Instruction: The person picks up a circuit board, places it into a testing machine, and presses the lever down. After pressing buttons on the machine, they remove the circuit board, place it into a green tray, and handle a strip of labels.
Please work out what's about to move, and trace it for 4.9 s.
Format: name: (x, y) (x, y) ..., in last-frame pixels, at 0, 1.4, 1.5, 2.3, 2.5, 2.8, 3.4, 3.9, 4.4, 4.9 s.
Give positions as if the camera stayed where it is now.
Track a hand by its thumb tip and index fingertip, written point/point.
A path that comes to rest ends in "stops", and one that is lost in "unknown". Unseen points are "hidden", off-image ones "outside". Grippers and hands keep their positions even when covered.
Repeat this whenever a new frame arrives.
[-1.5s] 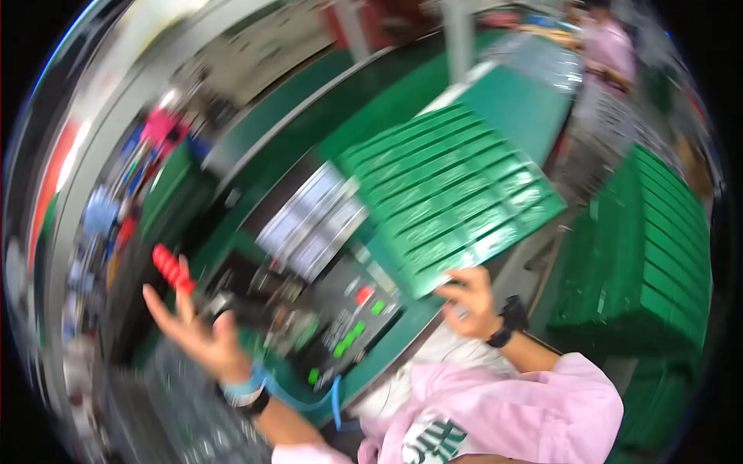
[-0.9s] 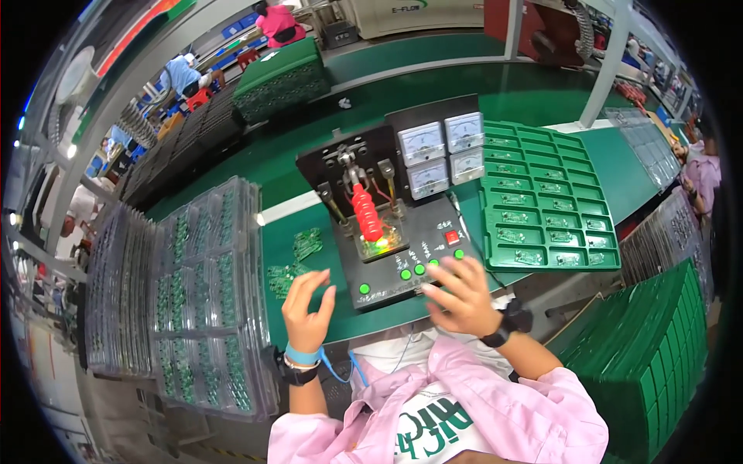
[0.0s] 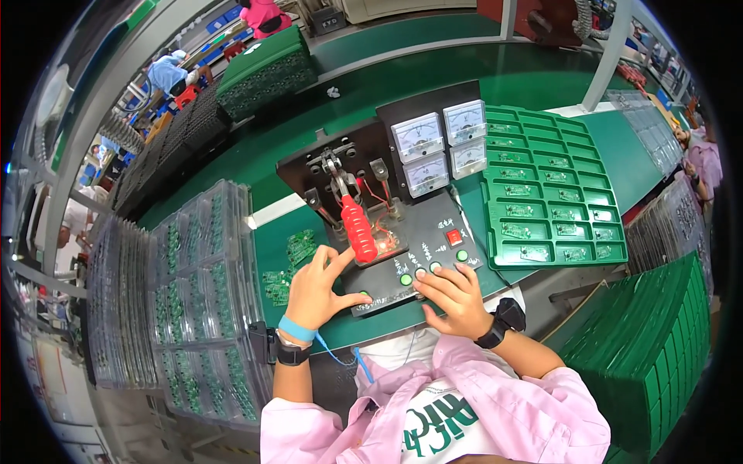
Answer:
red-handled clamp lever: (358, 229) (358, 229) (358, 229) (358, 229) (358, 229) (358, 229) (358, 229) (358, 229) (331, 219) (311, 116)
small green circuit board: (384, 246) (522, 194) (543, 192) (559, 175) stops
small green circuit board: hidden (350, 275) (357, 273) (379, 243) (379, 242) (380, 248) stops
left hand: (369, 299)/(356, 244) (328, 283)/(334, 267) (337, 282)/(345, 267) (417, 286)/(391, 241) (422, 289)/(390, 242) (417, 300)/(398, 263) (354, 287)/(348, 268) (363, 286)/(340, 245) (367, 290)/(346, 246) (313, 260)/(309, 249)
right hand: (429, 305)/(418, 284) (512, 212)/(513, 205) (541, 202)/(541, 195) (506, 207)/(495, 193) (412, 211)/(399, 177) (320, 162)/(304, 106) (439, 300)/(428, 283) (429, 305)/(413, 286) (362, 286)/(331, 251) (402, 268)/(388, 256)

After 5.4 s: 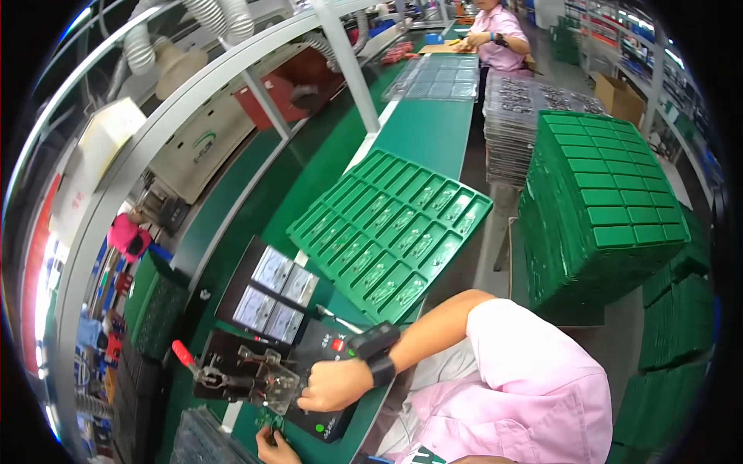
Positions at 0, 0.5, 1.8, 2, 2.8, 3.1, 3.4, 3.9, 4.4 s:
red-handled clamp lever: (183, 354) (183, 354) (168, 353) (249, 405) (266, 394) (266, 394) (187, 371) (181, 352) (181, 352)
small green circuit board: (298, 394) (423, 178) (412, 192) stops
small green circuit board: (269, 430) (307, 402) (298, 386) (298, 386) (298, 386) (298, 386) (299, 387) (302, 388) (297, 392)
left hand: (280, 432)/(271, 426) (307, 418)/(303, 408) (358, 409)/(323, 396) (332, 435)/(309, 426) (323, 427)/(285, 412) (330, 423)/(287, 396) (322, 424)/(285, 409) (286, 425)/(277, 420) (292, 433)/(285, 419)
right hand: (320, 401)/(316, 394) (419, 183)/(416, 183) (182, 392)/(162, 360) (301, 427)/(273, 421) (374, 389)/(347, 391) (366, 389)/(343, 389) (248, 418)/(207, 413) (324, 395)/(326, 388) (314, 405)/(314, 396)

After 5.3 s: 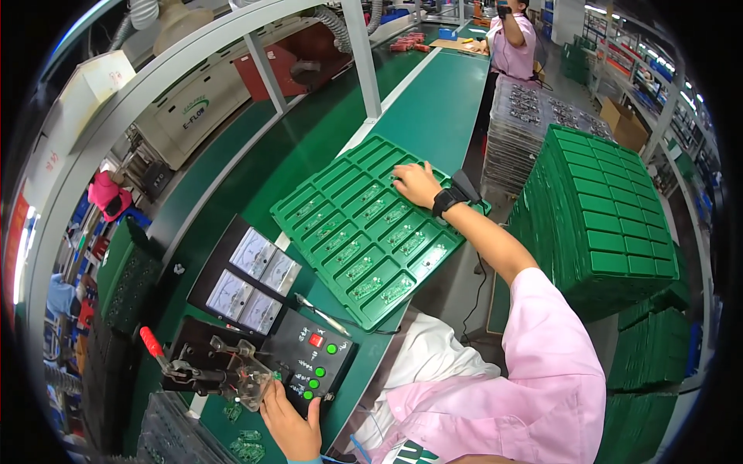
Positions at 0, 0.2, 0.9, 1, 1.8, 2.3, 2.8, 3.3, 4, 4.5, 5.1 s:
red-handled clamp lever: (151, 342) (151, 342) (231, 392) (234, 394) (234, 394) (168, 374) (150, 341) (150, 341) (150, 341) (150, 341) (199, 374)
small green circuit board: (275, 377) (271, 382) (264, 389) (264, 389) (264, 389) (268, 390) (271, 391) (291, 312) (368, 163) (412, 181) (412, 181)
small green circuit board: hidden hidden hidden hidden hidden hidden (235, 406) (232, 416) (275, 377) stops
left hand: (314, 401)/(276, 381) (321, 394)/(273, 374) (325, 422)/(317, 420) (305, 426)/(299, 422) (295, 413)/(251, 395) (298, 416)/(260, 401) (236, 411)/(227, 405) (237, 427)/(233, 421) (290, 395)/(277, 378) (307, 387)/(276, 376) (328, 414)/(299, 405)
right hand: (395, 186)/(393, 176) (326, 234)/(316, 216) (290, 407)/(244, 408) (327, 386)/(294, 395) (349, 389)/(323, 388) (239, 433)/(197, 428) (297, 390)/(282, 389) (311, 297)/(300, 296) (370, 172)/(369, 167) (266, 317)/(245, 300) (131, 376)/(118, 328)

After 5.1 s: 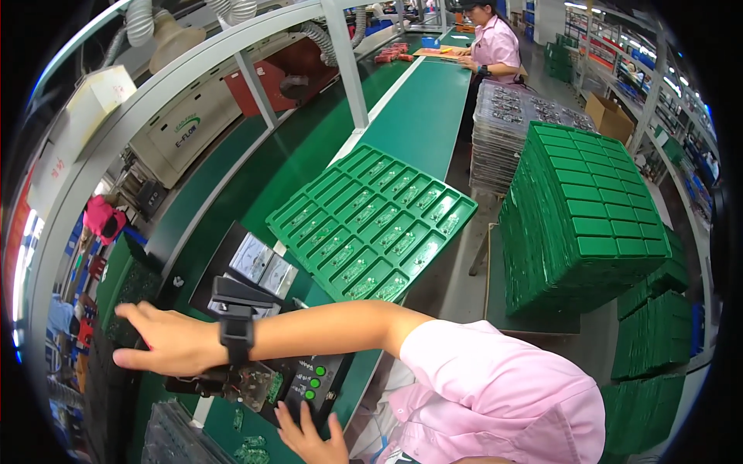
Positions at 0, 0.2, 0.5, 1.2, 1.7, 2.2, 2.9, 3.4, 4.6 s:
red-handled clamp lever: (201, 373) (217, 382) (255, 379) (255, 379) (140, 318) hidden hidden hidden (154, 346)
white paper label strip: hidden hidden hidden hidden hidden hidden hidden (361, 423) (353, 393)
left hand: (331, 413)/(301, 405) (306, 425)/(286, 417) (293, 424)/(272, 417) (301, 418)/(257, 390) (302, 432)/(273, 426) outside (351, 458)/(348, 452) (348, 435)/(338, 420) (348, 423)/(352, 430)
right hand: (134, 373)/(121, 328) (275, 429)/(220, 405) (343, 379)/(313, 367) (351, 390)/(328, 388) (185, 391)/(144, 371) outside outside (364, 419)/(355, 420) (375, 377)/(368, 379)

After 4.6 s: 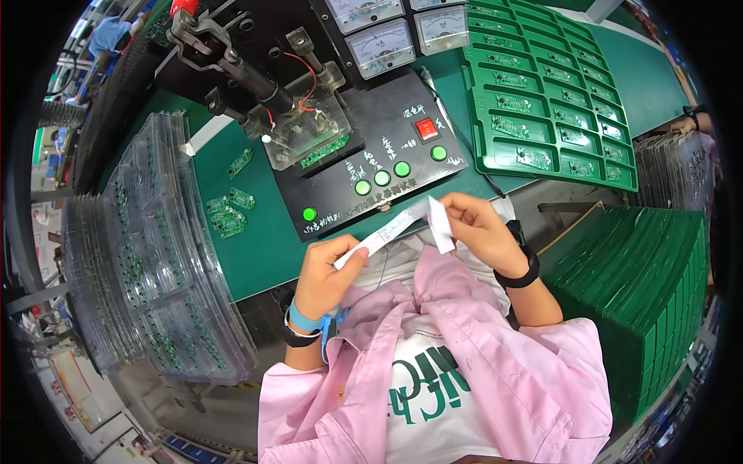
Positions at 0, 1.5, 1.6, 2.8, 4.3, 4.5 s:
white paper label strip: (401, 223) (382, 220) (382, 220) (378, 217) (390, 207) (385, 209)
left hand: (366, 251)/(363, 261) (319, 248)/(314, 263) (319, 248)/(314, 263) (307, 251)/(291, 246) (319, 259)/(308, 246) (318, 261)/(306, 247)
right hand: (438, 226)/(429, 221) (473, 179)/(484, 184) (473, 178)/(484, 183) (446, 190)/(452, 183) (446, 203)/(449, 183) (449, 201)/(450, 183)

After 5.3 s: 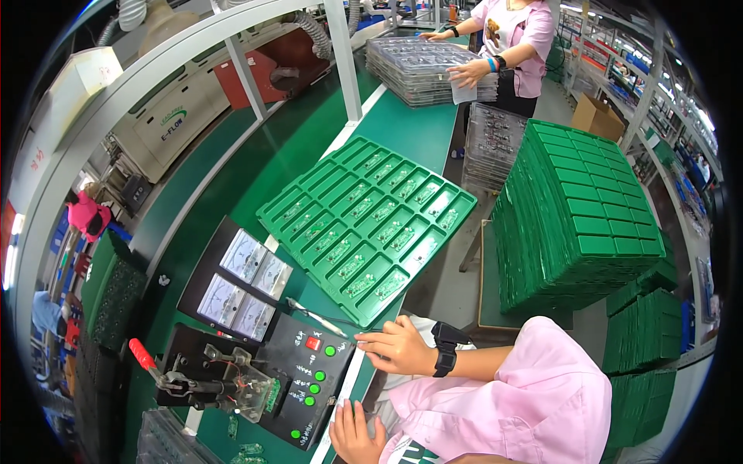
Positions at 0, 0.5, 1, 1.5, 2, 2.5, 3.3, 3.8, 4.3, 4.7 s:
white paper label strip: (346, 389) (343, 397) (344, 406) (350, 399) (349, 395) (343, 401) (340, 398) (342, 398) (349, 393) (352, 393)
left hand: (375, 418)/(358, 404) (367, 428)/(350, 417) (353, 439)/(344, 434) (348, 457)/(334, 450) (345, 456)/(330, 450) (340, 457)/(326, 452) (340, 456)/(323, 450) (339, 454)/(326, 448) (351, 446)/(336, 440) (354, 443)/(338, 435)
right hand: (371, 354)/(365, 347) (370, 352)/(363, 345) (371, 355)/(359, 348) (378, 344)/(366, 339) (382, 344)/(369, 339) (373, 354)/(360, 344) (374, 358)/(364, 349) (353, 393)/(339, 385) (206, 273)/(189, 247) (182, 275)/(199, 272)

